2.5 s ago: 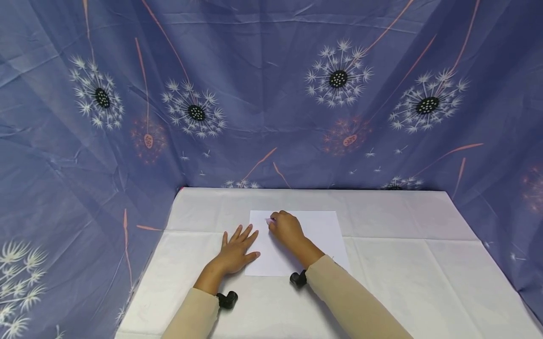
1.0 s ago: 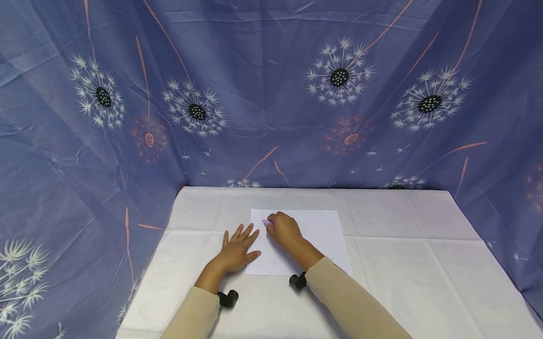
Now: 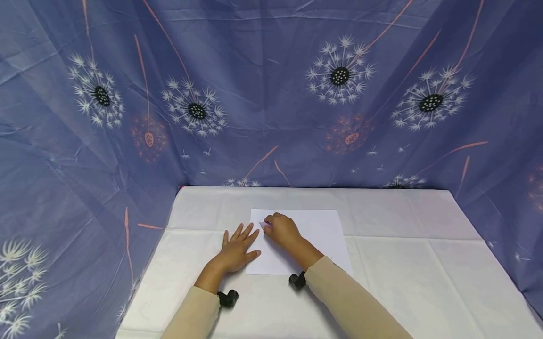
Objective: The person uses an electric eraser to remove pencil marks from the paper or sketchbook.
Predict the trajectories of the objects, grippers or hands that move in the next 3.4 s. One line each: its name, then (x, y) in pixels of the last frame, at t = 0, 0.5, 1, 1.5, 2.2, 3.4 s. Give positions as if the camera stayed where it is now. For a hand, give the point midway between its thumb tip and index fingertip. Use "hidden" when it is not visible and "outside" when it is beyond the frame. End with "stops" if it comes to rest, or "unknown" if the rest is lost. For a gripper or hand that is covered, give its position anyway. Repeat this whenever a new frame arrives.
lilac electric eraser: (266, 224) (266, 224) (268, 223) (277, 219) (297, 222) (355, 234)
right hand: (269, 224) (269, 224) (270, 223) (277, 219) (298, 223) (360, 236)

